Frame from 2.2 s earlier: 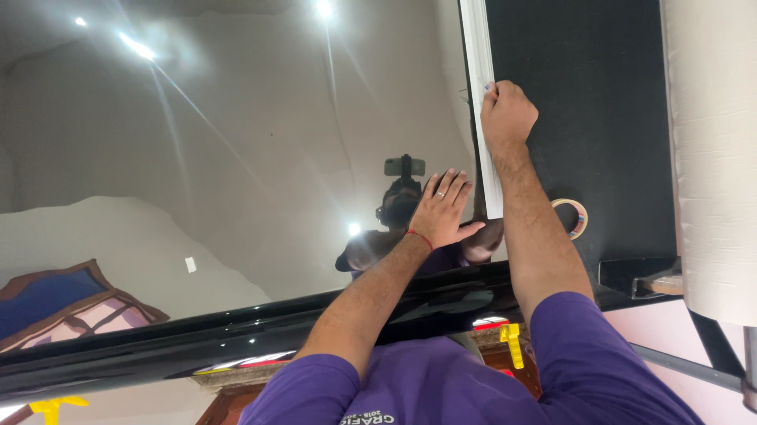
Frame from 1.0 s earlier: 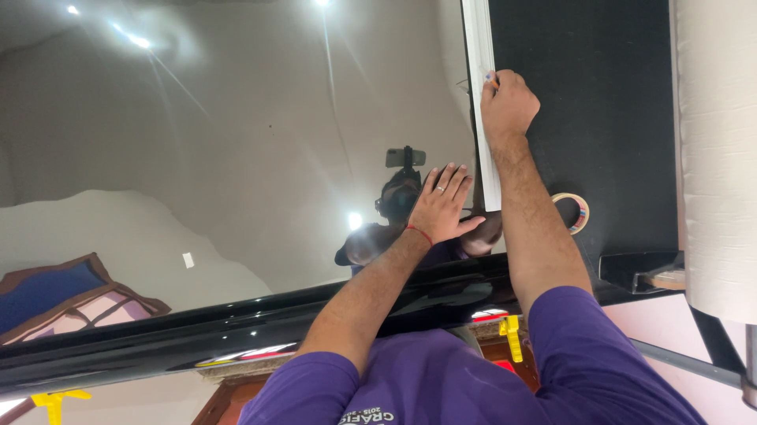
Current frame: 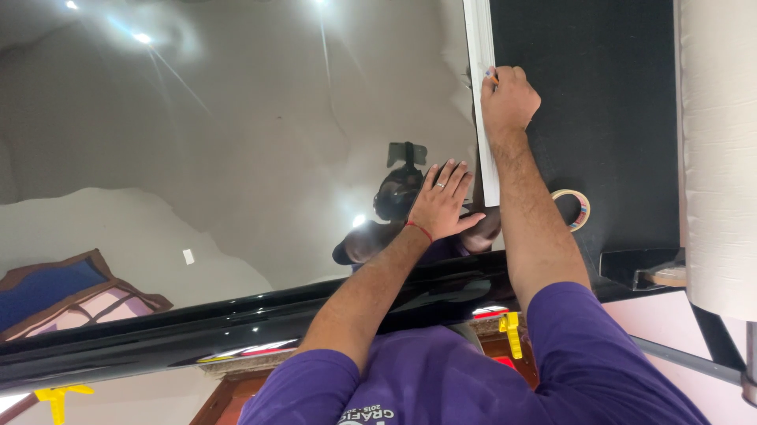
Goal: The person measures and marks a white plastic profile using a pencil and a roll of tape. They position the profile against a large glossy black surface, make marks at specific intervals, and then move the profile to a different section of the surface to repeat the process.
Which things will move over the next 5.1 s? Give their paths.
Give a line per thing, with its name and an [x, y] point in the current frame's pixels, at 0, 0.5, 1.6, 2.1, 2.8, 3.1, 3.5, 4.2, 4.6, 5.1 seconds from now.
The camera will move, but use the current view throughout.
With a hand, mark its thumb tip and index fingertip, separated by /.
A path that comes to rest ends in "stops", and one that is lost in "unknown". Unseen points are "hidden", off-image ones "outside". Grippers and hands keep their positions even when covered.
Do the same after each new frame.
roll of masking tape: [569, 210] [569, 210] [569, 210] [569, 210] [569, 210] [561, 214] [510, 229] [400, 347] [444, 329] [499, 295]
slim pen-like tool: [491, 74] [491, 74] [494, 73] [494, 74] [525, 108] [552, 211] [529, 219] [434, 308] [461, 310] [467, 317]
left hand: [484, 214]/[469, 174] [485, 214]/[469, 174] [485, 213]/[470, 173] [487, 214]/[471, 173] [485, 214]/[472, 172] [480, 227]/[467, 184] [430, 272]/[415, 247] [404, 306]/[403, 307] [438, 315]/[428, 291] [460, 277]/[457, 280]
right hand: [493, 71]/[497, 78] [494, 72]/[497, 76] [494, 72]/[497, 75] [493, 72]/[498, 78] [515, 112]/[525, 107] [541, 232]/[554, 214] [519, 228]/[526, 217] [419, 320]/[417, 305] [441, 301]/[447, 299] [470, 298]/[471, 290]

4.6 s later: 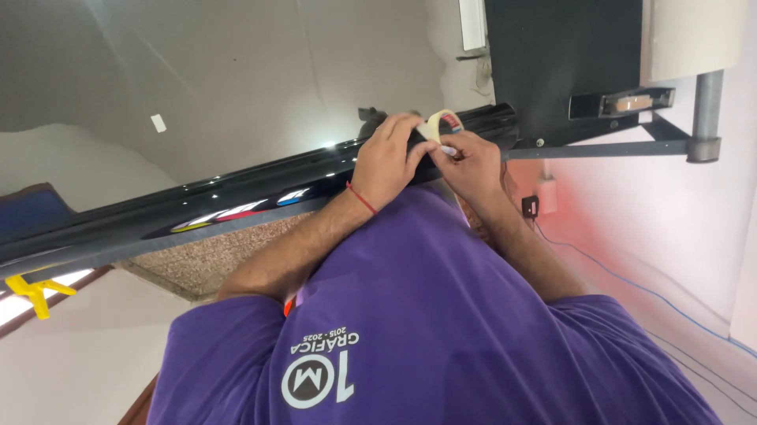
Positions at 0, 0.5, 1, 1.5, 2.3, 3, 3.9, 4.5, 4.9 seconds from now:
roll of masking tape: [441, 128] [489, 99] [552, 42] [544, 47] stops
slim pen-like tool: [450, 151] [457, 153] [516, 65] [481, 37] [492, 27] [492, 30] [481, 36] stops
small piece of masking tape: hidden hidden hidden hidden hidden [461, 58] [476, 42] [479, 36] [472, 43]
left hand: [432, 141]/[421, 116] [449, 115]/[445, 120] [406, 102]/[398, 81] [419, 126]/[400, 92] [418, 119]/[413, 104] [438, 74]/[438, 70] [448, 60]/[447, 60] [449, 58]/[443, 56] [444, 65]/[444, 65]
right hand: [431, 145]/[436, 143] [459, 134]/[460, 126] [519, 66]/[525, 62] [468, 52]/[481, 57] [477, 46]/[478, 46] [475, 48]/[481, 46] [466, 53]/[475, 50] stops

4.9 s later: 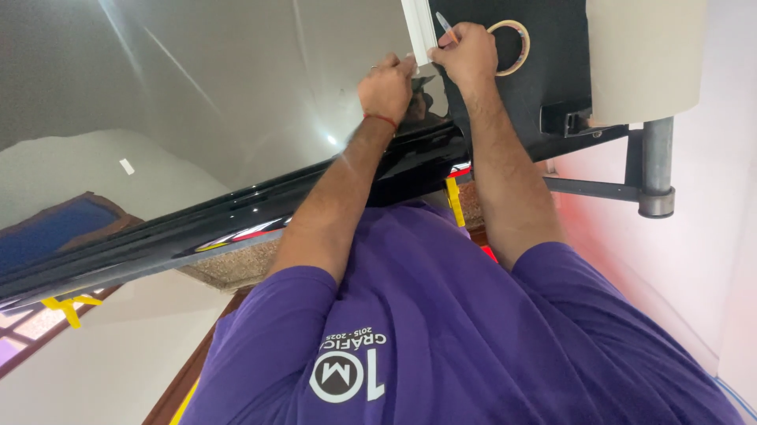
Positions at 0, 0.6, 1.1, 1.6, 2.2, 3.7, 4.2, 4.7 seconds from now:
slim pen-like tool: [447, 28] [420, 69] [223, 310] [149, 349] [33, 342] outside outside outside
small piece of masking tape: [413, 63] [349, 159] [281, 262] hidden hidden hidden hidden hidden
left hand: [410, 70]/[411, 69] [385, 145]/[362, 109] [214, 320]/[215, 311] [147, 357]/[149, 352] [43, 352]/[51, 347] outside outside outside
right hand: [432, 53]/[445, 48] [402, 85]/[422, 73] [233, 300]/[227, 295] [142, 344]/[142, 338] [42, 315]/[20, 309] [11, 284]/[20, 278] outside/[4, 250] outside

